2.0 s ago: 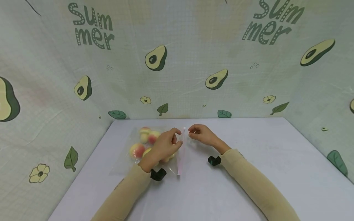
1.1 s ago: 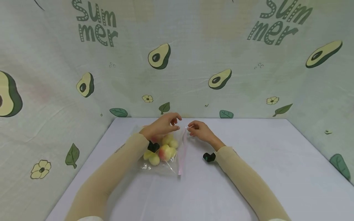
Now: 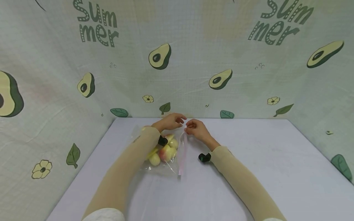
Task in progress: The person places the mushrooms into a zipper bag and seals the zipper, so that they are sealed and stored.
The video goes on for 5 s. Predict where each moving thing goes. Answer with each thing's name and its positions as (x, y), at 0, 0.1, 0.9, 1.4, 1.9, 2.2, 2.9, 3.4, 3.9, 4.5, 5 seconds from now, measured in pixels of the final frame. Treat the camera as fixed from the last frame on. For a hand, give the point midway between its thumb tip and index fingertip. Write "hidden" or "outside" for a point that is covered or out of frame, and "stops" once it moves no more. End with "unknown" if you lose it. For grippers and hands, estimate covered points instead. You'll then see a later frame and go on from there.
right hand: (186, 128) (186, 128) (185, 129) (185, 126) (186, 127) (185, 127) (183, 133) (183, 137) (183, 143) (182, 149) (183, 151)

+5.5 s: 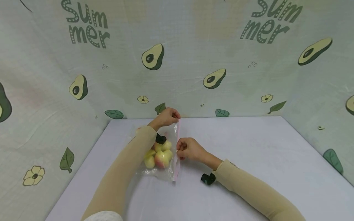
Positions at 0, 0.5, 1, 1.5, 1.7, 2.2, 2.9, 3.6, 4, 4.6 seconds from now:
left hand: (180, 120) (180, 120) (180, 120) (180, 119) (180, 119) (179, 118) (179, 118) (180, 119) (177, 124) (169, 131)
right hand: (179, 154) (179, 159) (179, 163) (178, 169) (178, 171) (178, 177) (179, 178) (179, 176) (180, 176) (196, 164)

